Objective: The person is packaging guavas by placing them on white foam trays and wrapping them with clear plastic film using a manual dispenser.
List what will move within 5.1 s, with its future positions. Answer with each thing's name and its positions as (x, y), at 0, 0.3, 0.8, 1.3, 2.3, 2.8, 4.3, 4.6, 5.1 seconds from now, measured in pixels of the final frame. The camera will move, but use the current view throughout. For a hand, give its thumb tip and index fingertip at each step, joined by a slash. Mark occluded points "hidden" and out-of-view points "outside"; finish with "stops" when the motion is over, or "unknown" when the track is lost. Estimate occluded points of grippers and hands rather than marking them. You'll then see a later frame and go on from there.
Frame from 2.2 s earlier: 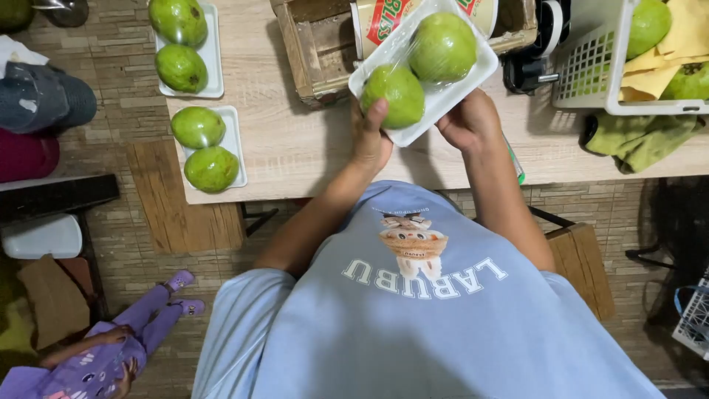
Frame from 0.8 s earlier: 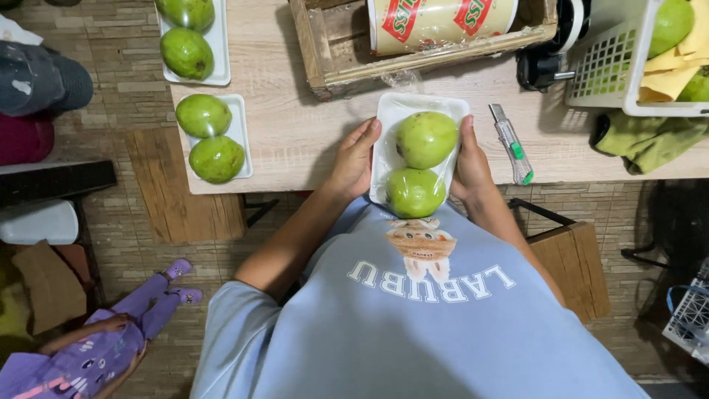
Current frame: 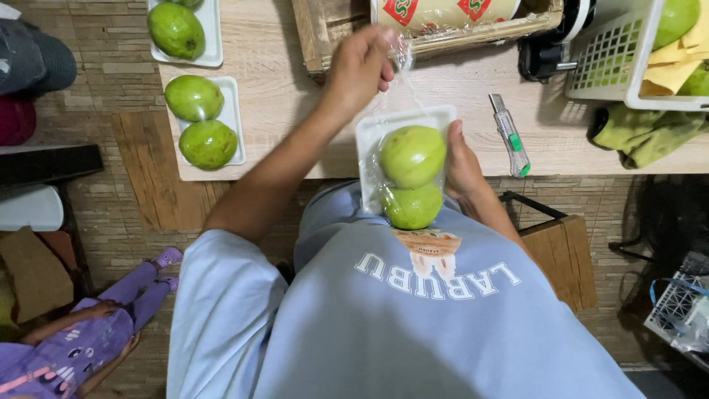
film-wrapped white foam tray with two guavas: (408, 164) (399, 165) (404, 158) (414, 155) (423, 152) (428, 159) (423, 168) (420, 163) (414, 160)
left hand: (390, 36)/(399, 42) (403, 0)/(395, 27) (361, 90)/(383, 112) (380, 128)/(390, 119) (371, 121)/(387, 111) (378, 130)/(391, 117) (378, 62)/(384, 69) (417, 93)/(395, 105) (351, 67)/(351, 83)
right hand: (457, 120)/(413, 123) (446, 119)/(415, 128) (459, 116)/(420, 126) (468, 110)/(430, 123) (456, 80)/(461, 91) (470, 105)/(471, 114) (445, 127)/(458, 129) (442, 117)/(445, 118) (440, 122)/(440, 119)

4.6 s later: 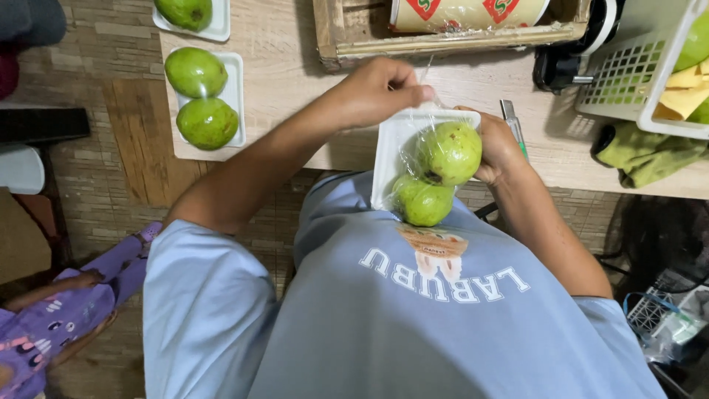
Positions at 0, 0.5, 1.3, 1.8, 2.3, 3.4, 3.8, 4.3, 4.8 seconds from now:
left hand: (433, 93)/(409, 104) (368, 58)/(365, 75) (392, 107)/(395, 114) (392, 117)/(399, 126) (401, 119)/(393, 132) (402, 130)/(403, 123) (399, 137)/(407, 134) (386, 167)/(395, 167) (377, 189)/(385, 188)
right hand: (452, 118)/(455, 120) (450, 123)/(450, 121) (456, 116)/(448, 121) (497, 93)/(496, 103) (481, 105)/(481, 112) (439, 124)/(426, 131) (446, 135)/(437, 131) (444, 159)/(433, 141) (461, 170)/(455, 153)

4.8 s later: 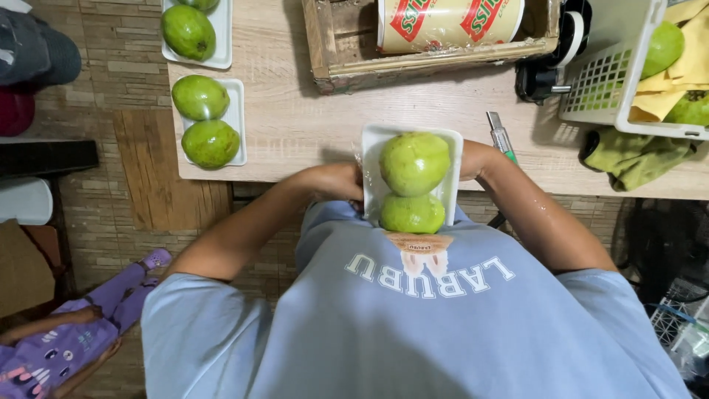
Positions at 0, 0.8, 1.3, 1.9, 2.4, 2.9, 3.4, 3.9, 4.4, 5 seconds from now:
film-wrapped white foam tray with two guavas: (412, 176) (404, 180) (394, 171) (381, 146) (397, 116) (411, 138) (413, 169) (409, 177) (407, 170) (413, 180)
left hand: (376, 202)/(384, 201) (391, 203)/(424, 133) (380, 194)/(393, 116) (372, 147)/(361, 100) (384, 104)/(353, 75) (377, 112)/(389, 103) (415, 140)/(413, 144) (407, 130)/(412, 133) (400, 124)/(405, 126) (406, 131)/(401, 136)
right hand: (456, 181)/(449, 165) (445, 195)/(442, 183) (439, 183)/(439, 174) (410, 144)/(412, 137) (470, 114)/(423, 101) (471, 121)/(440, 128) (469, 144)/(434, 145) (453, 150)/(443, 146) (450, 151)/(434, 144) (459, 128)/(460, 139)

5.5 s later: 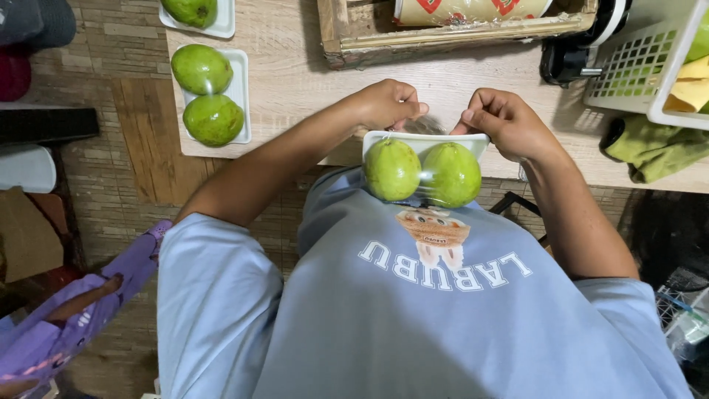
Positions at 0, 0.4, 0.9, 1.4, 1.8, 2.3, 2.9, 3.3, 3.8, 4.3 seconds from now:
film-wrapped white foam tray with two guavas: (424, 167) (426, 165) (425, 171) (422, 181) (424, 182) (425, 178) (424, 149) (416, 115) (439, 56) (462, 92)
left hand: (424, 109)/(413, 118) (412, 122)/(419, 128) (399, 110)/(399, 112) (401, 147)/(401, 151) (398, 145)/(408, 149) (397, 145)/(403, 152) (456, 128)/(422, 129) (430, 89)/(425, 102) (415, 45)/(396, 57) (384, 58)/(425, 65)
right hand: (460, 114)/(467, 122) (463, 115)/(469, 126) (464, 118)/(471, 131) (457, 148)/(464, 150) (477, 139)/(465, 144) (504, 143)/(462, 143) (483, 102)/(438, 123) (457, 35)/(426, 72) (519, 110)/(471, 65) (575, 75)/(470, 54)

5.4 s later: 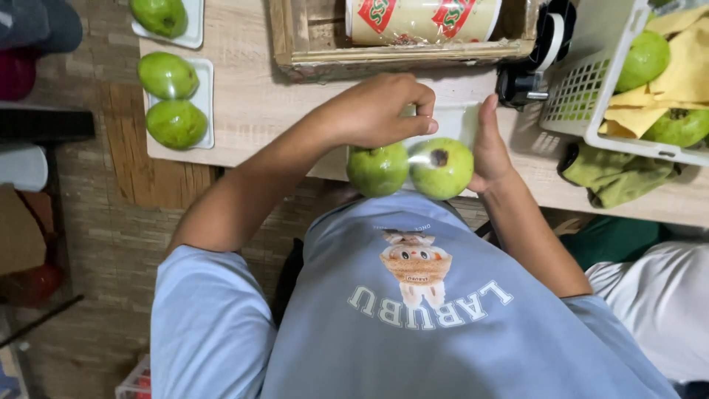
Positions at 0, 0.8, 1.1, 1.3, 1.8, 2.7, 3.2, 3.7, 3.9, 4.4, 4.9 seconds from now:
film-wrapped white foam tray with two guavas: (415, 152) (369, 189) (373, 185) (383, 184) (392, 194) (406, 200) (406, 201) (406, 200) (406, 202) stops
left hand: (435, 127)/(419, 130) (381, 124)/(381, 133) (390, 122)/(375, 131) (378, 96)/(384, 132) (377, 152)/(374, 152) (394, 138)/(378, 152) (389, 137)/(376, 151) (388, 137)/(376, 151) (385, 135)/(370, 151) (384, 136)/(363, 148) (391, 148)/(382, 156)
right hand: (492, 97)/(421, 98) (450, 126)/(398, 139) (401, 134)/(404, 143) (416, 134)/(418, 141) (421, 137)/(423, 147) (448, 149)/(453, 159) (463, 159)/(466, 163) (461, 159)/(461, 164) (461, 145)/(459, 148) (458, 166)/(458, 172) (442, 168)/(445, 172)

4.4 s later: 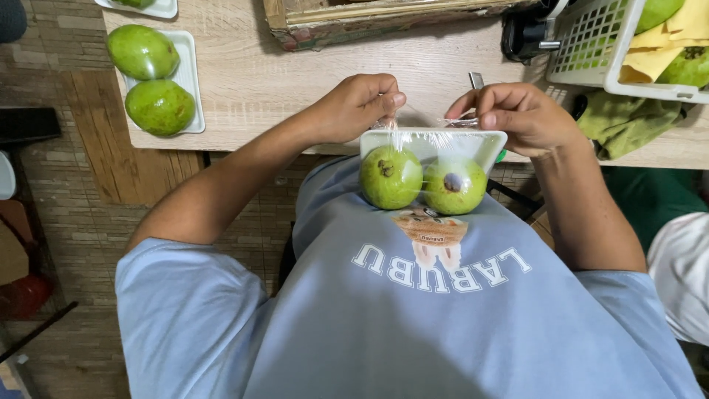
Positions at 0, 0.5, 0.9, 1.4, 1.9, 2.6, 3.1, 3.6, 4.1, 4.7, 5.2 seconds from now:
film-wrapped white foam tray with two guavas: (429, 170) (430, 171) (426, 171) (423, 172) (420, 148) (415, 52) (394, 78) (454, 50) (427, 83) (416, 88) (395, 82)
left hand: (404, 97)/(379, 113) (407, 111)/(396, 121) (394, 135)/(391, 143) (394, 137)/(394, 144) (359, 119)/(386, 111) outside/(420, 9) outside/(392, 32) (383, 57)/(378, 14) (394, 52)/(437, 60) (417, 51)/(405, 62) (385, 74)/(357, 56)
right hand: (482, 123)/(483, 129) (460, 128)/(463, 132) (449, 135)/(451, 139) (492, 127)/(454, 140) (488, 107)/(433, 105) (496, 22)/(444, 12) (484, 33)/(417, 47) (519, 92)/(510, 45) (391, 136)/(408, 93) (392, 134)/(398, 99) (408, 128)/(420, 102)

